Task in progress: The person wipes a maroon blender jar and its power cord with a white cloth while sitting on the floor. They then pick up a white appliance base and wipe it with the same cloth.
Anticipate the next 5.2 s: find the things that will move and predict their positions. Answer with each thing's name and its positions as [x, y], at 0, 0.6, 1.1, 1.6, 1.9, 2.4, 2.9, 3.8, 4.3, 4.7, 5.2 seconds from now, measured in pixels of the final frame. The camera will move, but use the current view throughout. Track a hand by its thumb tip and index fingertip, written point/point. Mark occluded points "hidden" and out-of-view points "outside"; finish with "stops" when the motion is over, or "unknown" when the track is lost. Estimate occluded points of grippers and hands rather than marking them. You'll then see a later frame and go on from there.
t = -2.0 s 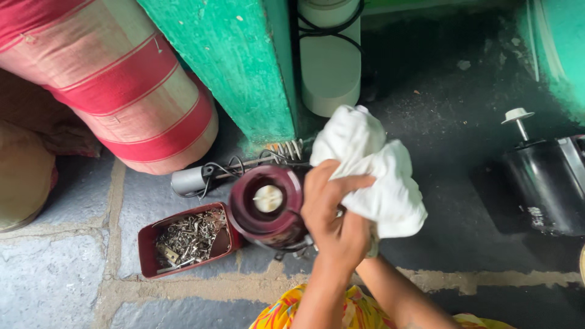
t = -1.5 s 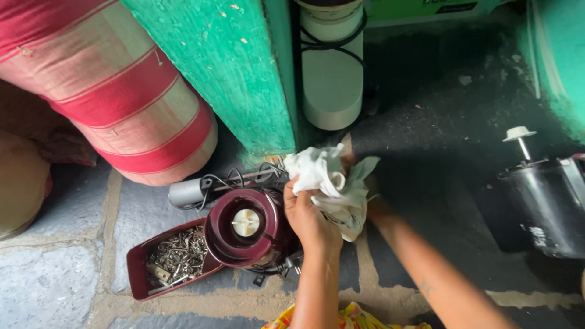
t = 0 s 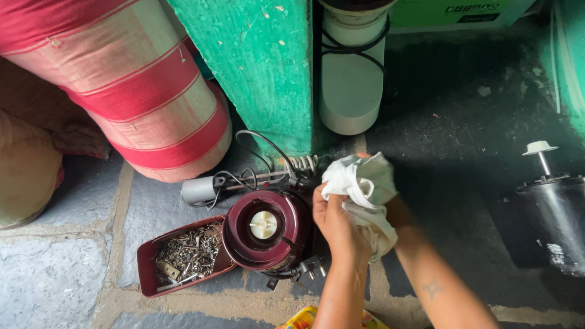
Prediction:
white cloth: [361, 196] [348, 196] [339, 197] [336, 193] [351, 199] [354, 187] [331, 193] stops
white appliance base with black cord: [353, 73] [352, 75] [368, 90] [407, 145] [434, 165] [436, 167] [436, 167] [442, 148] [435, 132] [441, 129] [441, 129]
round maroon fan motor housing: [358, 5] [358, 5] outside [413, 55] [443, 84] [438, 81] [437, 88] [398, 197] [429, 220] [464, 254] [489, 255]
left hand: [340, 191]/[336, 181] [331, 185]/[327, 178] [326, 184]/[323, 176] [326, 188]/[321, 178] [333, 187]/[325, 178] [351, 178]/[321, 164] [357, 180]/[332, 165] [343, 197]/[360, 184] [370, 207]/[385, 201] [415, 228]/[419, 226] [416, 237]/[405, 243]
right hand: [366, 153]/[349, 154] [359, 111]/[361, 122] [385, 128]/[390, 137] [441, 180]/[438, 185] [484, 195]/[478, 198] [493, 149]/[493, 136] [465, 119]/[441, 118] [428, 240]/[453, 207] [470, 192]/[502, 170] [472, 254]/[461, 251] [479, 248]/[474, 236]

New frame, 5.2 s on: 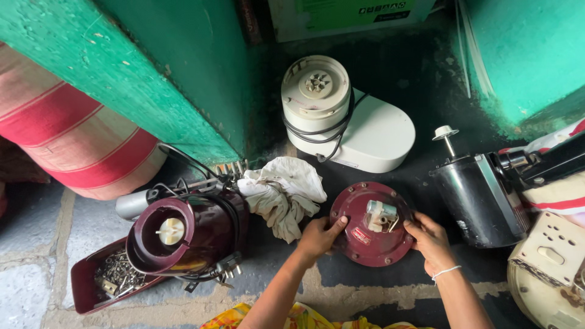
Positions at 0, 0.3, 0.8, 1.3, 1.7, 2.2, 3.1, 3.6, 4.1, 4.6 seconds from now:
white cloth: [283, 192] [289, 180] [381, 255] [396, 206] [387, 203] [423, 266] [425, 206] [407, 211] [418, 263] [394, 213]
round maroon fan motor housing: [373, 224] [371, 221] [371, 221] [370, 219] [370, 222] [372, 223] [382, 222] [375, 217] [381, 213] [373, 217]
left hand: [344, 218]/[340, 226] [307, 200]/[297, 180] [376, 261]/[384, 245] [389, 264]/[358, 203] [389, 254]/[360, 206] [392, 255]/[359, 208] [362, 269]/[351, 220] [380, 255]/[351, 208] [371, 259]/[360, 197] [379, 263]/[361, 203]
right hand: [407, 222]/[406, 212] [416, 218]/[422, 204] [378, 275]/[384, 227] [407, 211]/[417, 194] [393, 195]/[392, 188] [411, 249]/[418, 230] [425, 218]/[428, 201] [406, 209]/[409, 192] [408, 242]/[398, 226] [397, 214]/[389, 200]

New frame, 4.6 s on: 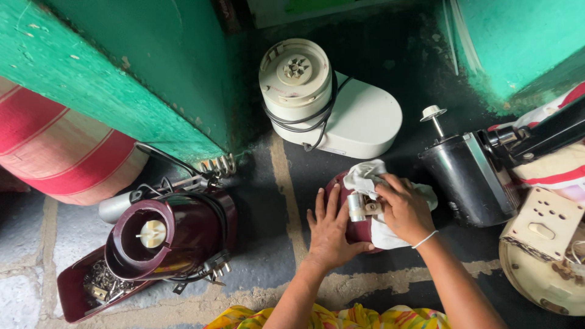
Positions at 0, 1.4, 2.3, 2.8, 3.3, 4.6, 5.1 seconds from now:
white cloth: [386, 201] [398, 212] [401, 224] [396, 199] [402, 227] [410, 221] [389, 192]
left hand: [372, 253]/[350, 194] [376, 245]/[346, 196] [368, 248]/[343, 190] [367, 238]/[326, 185] [369, 234]/[315, 192] [370, 247]/[354, 198] [371, 247]/[352, 198]
right hand: [387, 202]/[379, 189] [387, 215]/[392, 198] [402, 220]/[397, 201] [397, 209]/[394, 194] [399, 229]/[394, 211] [407, 201]/[396, 188] [374, 188]/[363, 170]

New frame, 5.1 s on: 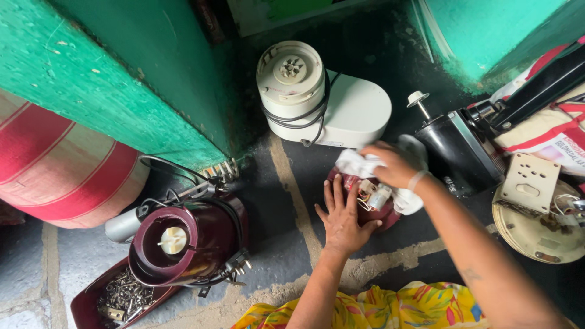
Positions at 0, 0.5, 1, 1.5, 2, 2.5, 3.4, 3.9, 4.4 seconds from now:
white cloth: [388, 174] [415, 241] [391, 179] [408, 202] [374, 230] [346, 225] [362, 217] [382, 231] [404, 192]
round maroon fan motor housing: [365, 195] [363, 187] [361, 189] [365, 191] [362, 187] [366, 182] [370, 185] stops
left hand: [379, 227]/[356, 183] [385, 221]/[350, 182] [386, 219]/[350, 183] [357, 203]/[339, 183] [327, 183]/[340, 192] [307, 182]/[341, 179] [311, 182]/[341, 188] [320, 182]/[341, 184] [359, 202]/[336, 183]
right hand: [373, 172]/[361, 156] [410, 226]/[406, 209] [390, 184]/[380, 174] [416, 197]/[414, 176] [362, 240]/[368, 224] [325, 188]/[327, 176] [346, 190]/[340, 162] [398, 229]/[387, 216] [379, 166]/[372, 150]

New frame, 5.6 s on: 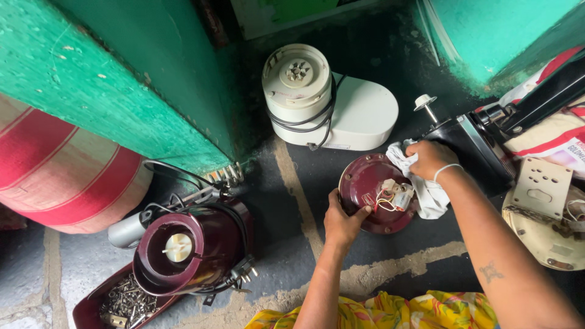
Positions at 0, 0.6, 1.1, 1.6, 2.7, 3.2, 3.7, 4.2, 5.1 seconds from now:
white cloth: [422, 183] [398, 168] [399, 244] [414, 224] [426, 210] [407, 202] [360, 206] [366, 207] [343, 203]
round maroon fan motor housing: [378, 193] [377, 195] [374, 189] [374, 192] [398, 195] [367, 199] [351, 186] [342, 201] [350, 197]
left hand: [370, 208]/[341, 190] [369, 209]/[341, 191] [362, 200]/[340, 188] [359, 193]/[339, 187] [366, 209]/[356, 224] [351, 187]/[352, 166] [303, 182]/[325, 166] [309, 188]/[326, 174] [295, 193]/[329, 177]
right hand: [408, 170]/[403, 155] [400, 172]/[390, 159] [380, 256]/[374, 238] [408, 188]/[409, 181] [415, 198]/[427, 176] [417, 184]/[411, 173] [346, 233]/[341, 209] [351, 153]/[352, 161] [337, 204]/[339, 186]

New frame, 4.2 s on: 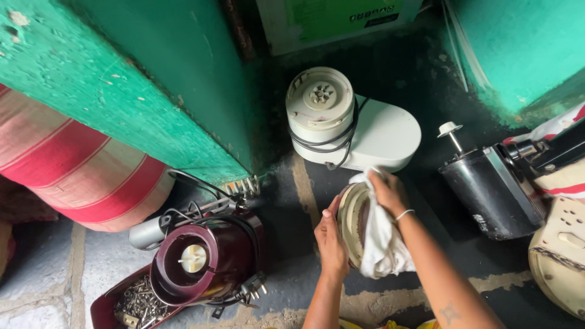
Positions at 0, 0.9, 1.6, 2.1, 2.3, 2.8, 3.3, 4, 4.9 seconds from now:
white cloth: [382, 228] [359, 227] [363, 225] [377, 278] [378, 291] [395, 249] [384, 243] [388, 243] [391, 230]
left hand: [326, 208]/[343, 194] [310, 210]/[346, 196] [312, 207]/[346, 194] [311, 208]/[342, 194] [310, 207]/[343, 192] [313, 206]/[345, 192] stops
right hand: [370, 173]/[370, 180] [353, 228]/[356, 209] [353, 222]/[357, 205] [392, 238]/[396, 249] [372, 254]/[368, 262] [353, 252]/[350, 231] [391, 174]/[399, 170] [367, 199]/[367, 188] [359, 210]/[352, 197]

